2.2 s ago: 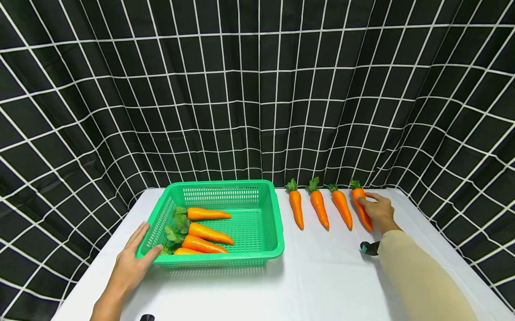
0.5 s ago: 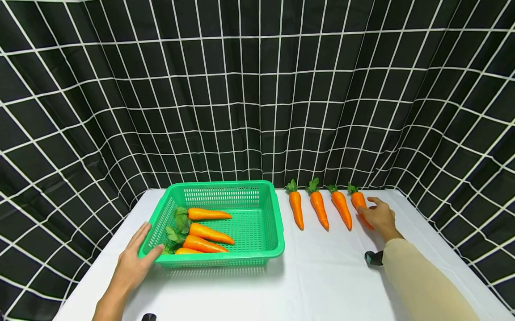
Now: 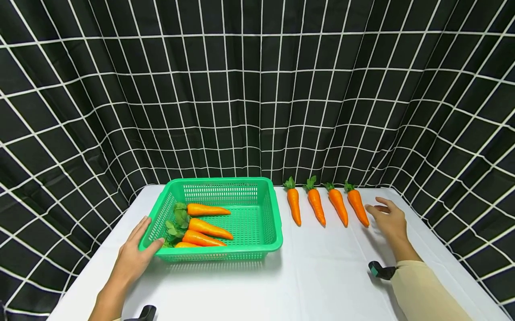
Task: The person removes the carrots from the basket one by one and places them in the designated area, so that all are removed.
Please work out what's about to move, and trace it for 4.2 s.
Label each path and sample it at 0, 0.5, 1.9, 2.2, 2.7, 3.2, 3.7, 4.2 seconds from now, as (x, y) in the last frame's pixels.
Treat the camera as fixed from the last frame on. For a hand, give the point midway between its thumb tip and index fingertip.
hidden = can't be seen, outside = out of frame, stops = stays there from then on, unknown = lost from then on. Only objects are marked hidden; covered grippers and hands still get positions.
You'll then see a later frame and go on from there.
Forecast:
right hand: (377, 201) (387, 199) (344, 197) (322, 189) (287, 173) (257, 166) (235, 166) (216, 173)

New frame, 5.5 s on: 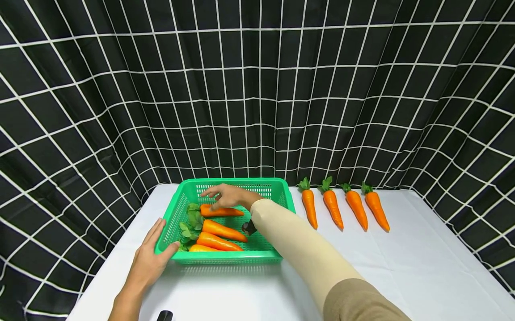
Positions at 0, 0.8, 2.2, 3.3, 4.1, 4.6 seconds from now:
orange carrot with green leaves: (220, 212) (217, 213) (210, 199) (216, 199) (243, 215) (276, 214)
right hand: (210, 204) (215, 213) (210, 194) (222, 190) (251, 203) (285, 203)

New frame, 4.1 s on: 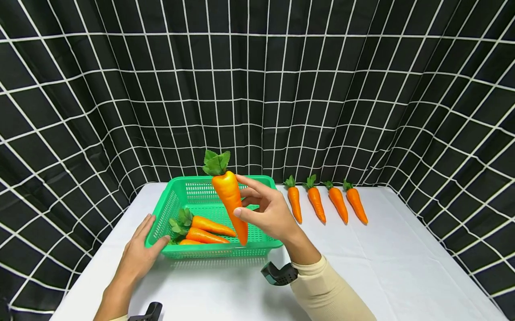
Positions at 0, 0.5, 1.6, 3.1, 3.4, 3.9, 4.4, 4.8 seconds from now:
orange carrot with green leaves: (233, 203) (263, 203) (298, 211) (320, 210) (317, 213) (310, 221) (307, 233) (307, 246)
right hand: (240, 194) (271, 194) (307, 203) (328, 198) (325, 202) (317, 210) (311, 221) (308, 234)

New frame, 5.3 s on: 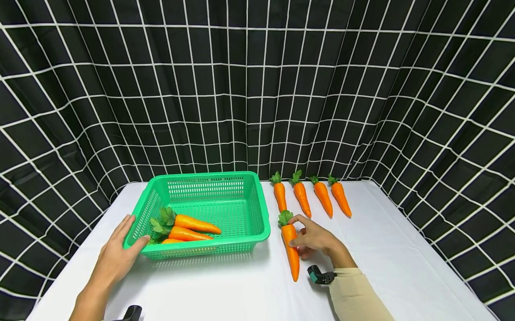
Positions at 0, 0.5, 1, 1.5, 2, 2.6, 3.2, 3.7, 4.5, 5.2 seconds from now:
right hand: (294, 236) (293, 235) (295, 237) (295, 235) (297, 233) (303, 228) (305, 221) (308, 216) (308, 194) (262, 175)

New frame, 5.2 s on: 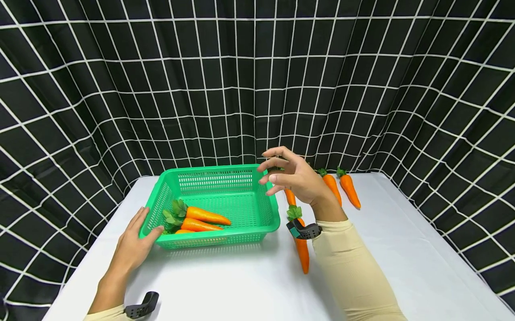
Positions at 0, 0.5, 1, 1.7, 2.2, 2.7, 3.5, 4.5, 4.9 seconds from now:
orange carrot with green leaves: (206, 217) (206, 217) (206, 217) (206, 217) (206, 217) (206, 217) (208, 217) (203, 207) (201, 199)
right hand: (271, 167) (238, 163) (215, 169) (199, 172) (192, 192) (194, 210) (201, 213) (196, 199) (194, 189)

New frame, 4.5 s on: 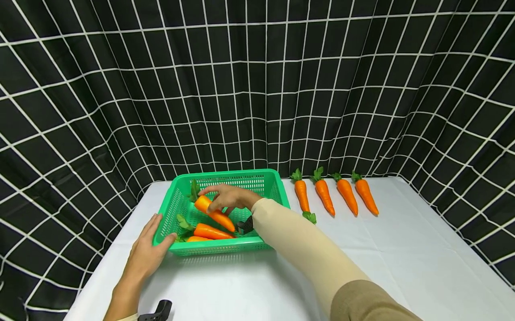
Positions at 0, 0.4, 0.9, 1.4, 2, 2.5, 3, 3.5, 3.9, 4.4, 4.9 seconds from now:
orange carrot with green leaves: (214, 213) (212, 205) (214, 200) (213, 201) (221, 202) (233, 205) (256, 210) (286, 216) (300, 221) (329, 221) (348, 209)
right hand: (207, 205) (205, 195) (207, 188) (208, 184) (218, 181) (232, 184) (256, 188) (287, 192) (303, 198) (335, 198) (355, 190)

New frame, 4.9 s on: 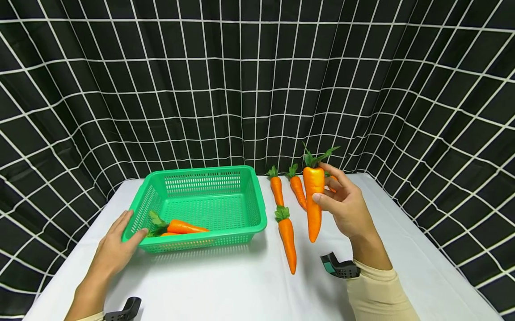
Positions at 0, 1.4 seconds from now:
orange carrot with green leaves: (314, 199) (328, 195)
right hand: (321, 181) (335, 179)

